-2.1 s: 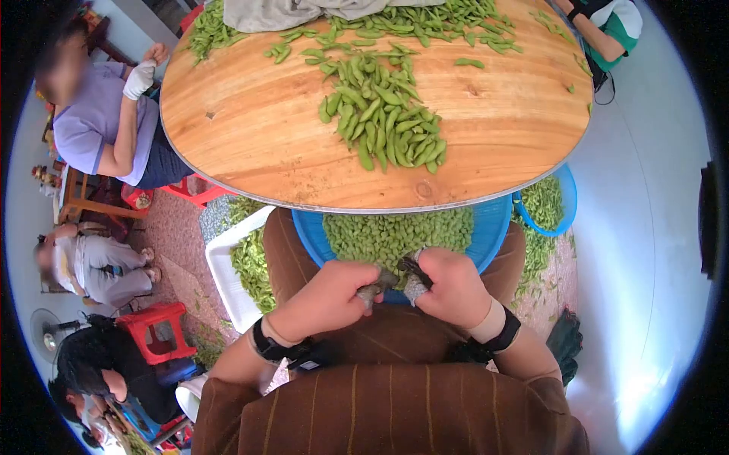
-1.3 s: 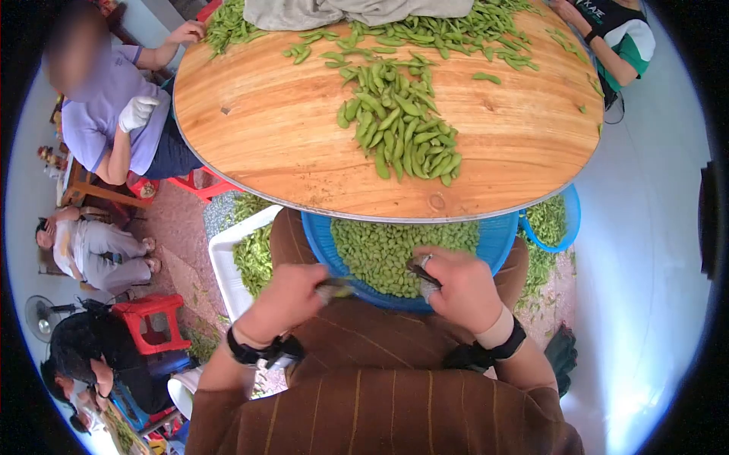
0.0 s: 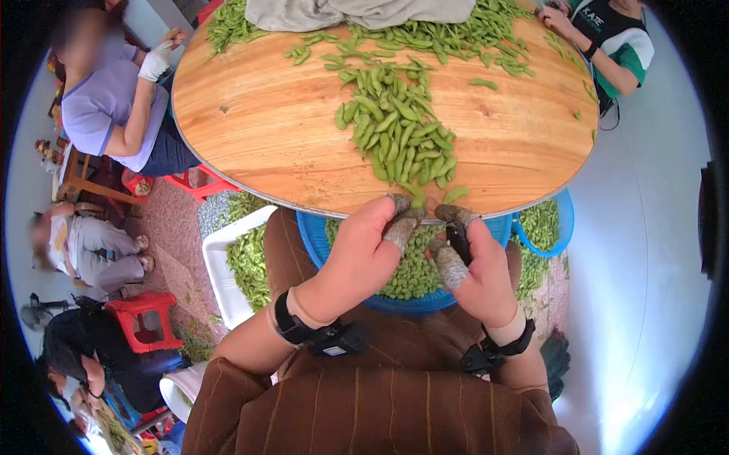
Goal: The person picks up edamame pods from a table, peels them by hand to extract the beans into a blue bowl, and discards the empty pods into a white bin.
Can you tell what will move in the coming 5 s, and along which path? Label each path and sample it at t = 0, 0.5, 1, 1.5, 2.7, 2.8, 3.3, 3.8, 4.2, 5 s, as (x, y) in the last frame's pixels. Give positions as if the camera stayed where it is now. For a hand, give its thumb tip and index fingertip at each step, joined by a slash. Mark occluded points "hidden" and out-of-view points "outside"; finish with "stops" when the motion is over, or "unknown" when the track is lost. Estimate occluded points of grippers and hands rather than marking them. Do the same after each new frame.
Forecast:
small black cutting tool: (458, 239) (449, 248) (438, 264) (449, 264) (418, 292) (414, 296) (455, 233) (489, 208) (451, 301) (439, 284)
green edamame pod: (417, 201) (429, 242) (416, 269) (423, 260) (392, 303) (392, 304) hidden hidden hidden hidden
green edamame pod: (456, 195) (456, 195) (456, 195) (456, 195) (456, 195) (456, 195) (456, 195) (455, 200) (426, 290) (416, 275)
left hand: (398, 223)/(411, 218) (408, 249)/(417, 248) (395, 273)/(396, 266) (410, 277)/(409, 275) (382, 310)/(387, 318) (381, 310)/(388, 318) (252, 287)/(249, 269) (261, 257)/(246, 241) (388, 307)/(394, 321) (399, 289)/(400, 291)
right hand: (441, 250)/(447, 222) (441, 271)/(431, 258) (435, 281)/(419, 265) (437, 279)/(430, 270) (406, 302)/(417, 293) (410, 306)/(416, 294) (446, 248)/(447, 231) (469, 218)/(477, 197) (430, 310)/(431, 285) (439, 298)/(422, 271)

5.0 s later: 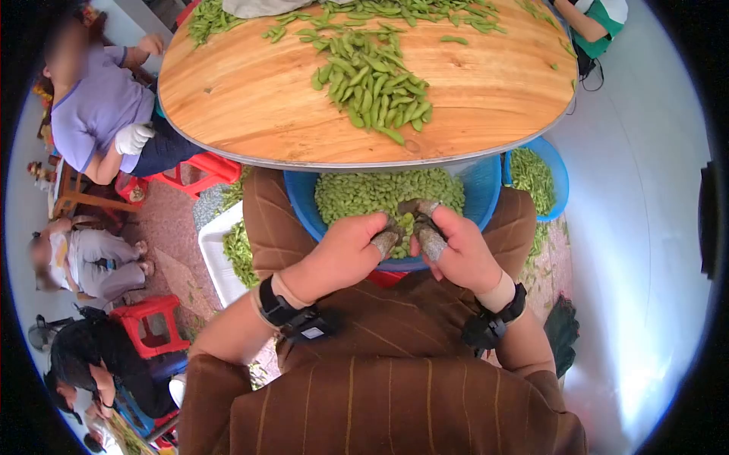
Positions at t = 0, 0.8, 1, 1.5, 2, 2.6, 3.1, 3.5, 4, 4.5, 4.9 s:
small black cutting tool: (428, 225) (425, 197) (422, 190) (423, 199) (417, 198) (427, 212) (423, 205) (396, 135) (446, 178) (435, 188) (438, 200)
green edamame pod: (404, 222) (403, 200) (404, 193) (402, 197) (400, 214) (400, 225) (401, 224) hidden hidden hidden hidden
green edamame pod: (392, 135) (392, 135) (392, 135) (392, 135) (392, 135) (392, 135) (392, 135) (391, 131) (409, 178) (407, 186) (414, 200)
left hand: (387, 236)/(389, 239) (387, 211)/(386, 217) (386, 194)/(401, 204) (392, 214)/(386, 203) (385, 227)/(393, 230) (387, 235)/(391, 240) (388, 228)/(394, 225) (234, 235)/(233, 223) (375, 202)/(382, 187) (378, 205)/(389, 194) (394, 194)/(402, 203)
right hand: (430, 241)/(409, 214) (420, 208)/(411, 206) (423, 197)/(412, 194) (418, 207)/(410, 209) (420, 217)/(426, 202) (416, 236)/(418, 223) (410, 222)/(411, 228) (409, 152)/(408, 132) (429, 190)/(430, 170) (425, 210)/(421, 204) (422, 214)/(417, 188)

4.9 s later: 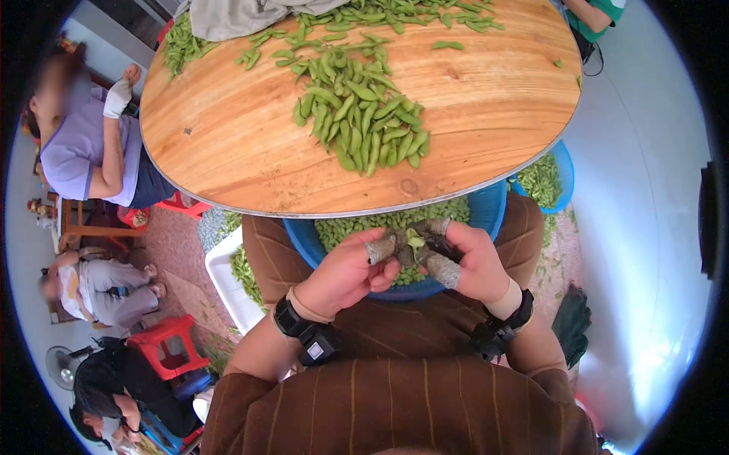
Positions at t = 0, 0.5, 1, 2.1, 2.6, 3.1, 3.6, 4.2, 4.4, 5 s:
small black cutting tool: (440, 245) (429, 250) (441, 127) (443, 230) (427, 241) (438, 247) (439, 228) (465, 152) (483, 165) (440, 238)
green edamame pod: (415, 240) (406, 262) hidden hidden hidden hidden hidden hidden hidden hidden
green edamame pod: hidden hidden (419, 129) (424, 226) (407, 236) (405, 243) (401, 243) hidden hidden hidden
green edamame pod: hidden hidden hidden hidden hidden hidden hidden (441, 153) (444, 174) (409, 230)
left hand: (393, 241)/(402, 249) (391, 258)/(394, 272) (234, 286)/(231, 276) (392, 250)/(397, 246) (387, 255)/(384, 246) (383, 268)/(396, 271) (383, 263)/(395, 268) (223, 275)/(216, 258) (292, 262)/(292, 242) (390, 256)/(397, 243)
right hand: (423, 261)/(417, 233) (414, 272)/(415, 250) (432, 140)/(438, 124) (440, 249)/(423, 235) (419, 253)/(404, 247) (418, 257)/(423, 228) (435, 246)/(441, 230) (456, 162)/(457, 143) (463, 176)/(453, 165) (426, 265)/(426, 247)

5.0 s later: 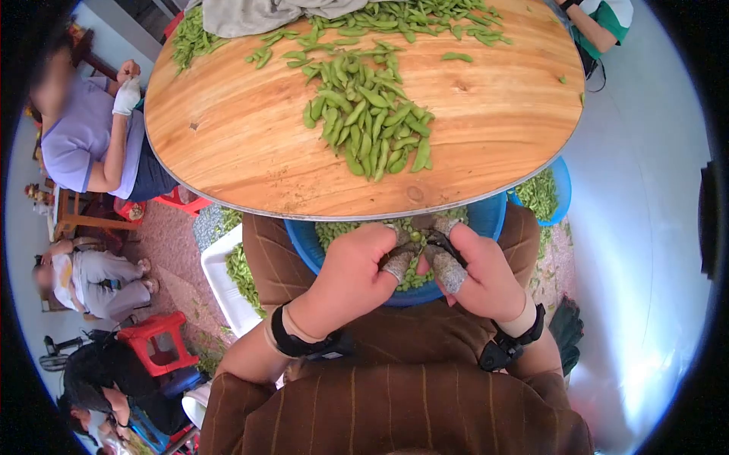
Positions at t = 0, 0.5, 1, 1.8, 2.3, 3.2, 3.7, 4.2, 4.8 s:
small black cutting tool: (444, 245) (442, 241) (438, 243) (452, 217) (458, 168) (445, 236) (466, 168) (454, 241) (429, 246)
green edamame pod: (415, 237) (411, 236) (420, 238) (326, 248) hidden hidden hidden hidden hidden
green edamame pod: hidden hidden hidden hidden (421, 191) (412, 235) hidden hidden hidden
green edamame pod: hidden hidden hidden hidden hidden (424, 152) (440, 148) (424, 239) (409, 246)
left hand: (394, 261)/(402, 249) (398, 254)/(409, 239) (405, 251)/(413, 235) (312, 258)/(319, 257) (334, 262)/(335, 242) (398, 261)/(410, 255) (242, 282)/(232, 276) (391, 258)/(406, 268) (396, 259)/(399, 248)
right hand: (430, 270)/(430, 253) (432, 258)/(428, 254) (436, 260)/(417, 239) (442, 226)/(448, 203) (434, 177)/(440, 160) (426, 252)/(422, 234) (458, 177)/(463, 159) (428, 264)/(428, 246) (427, 262)/(412, 256)

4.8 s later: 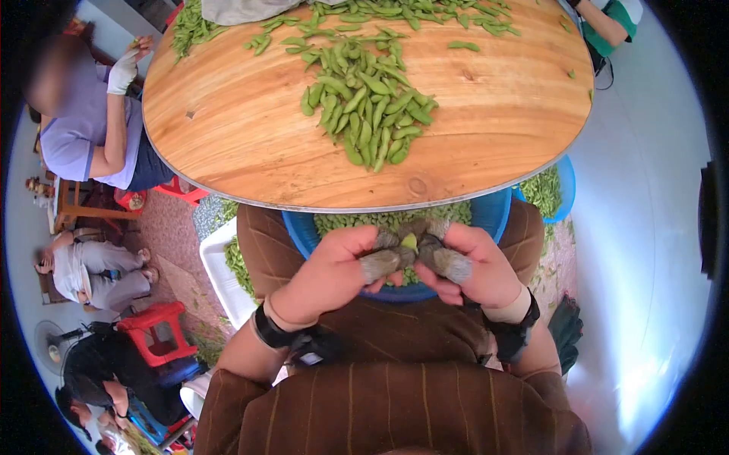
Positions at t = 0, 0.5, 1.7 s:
green edamame pod: (409, 241) (407, 245) (389, 259)
left hand: (396, 255)/(399, 243) (390, 259)/(384, 254) (393, 276)/(409, 246)

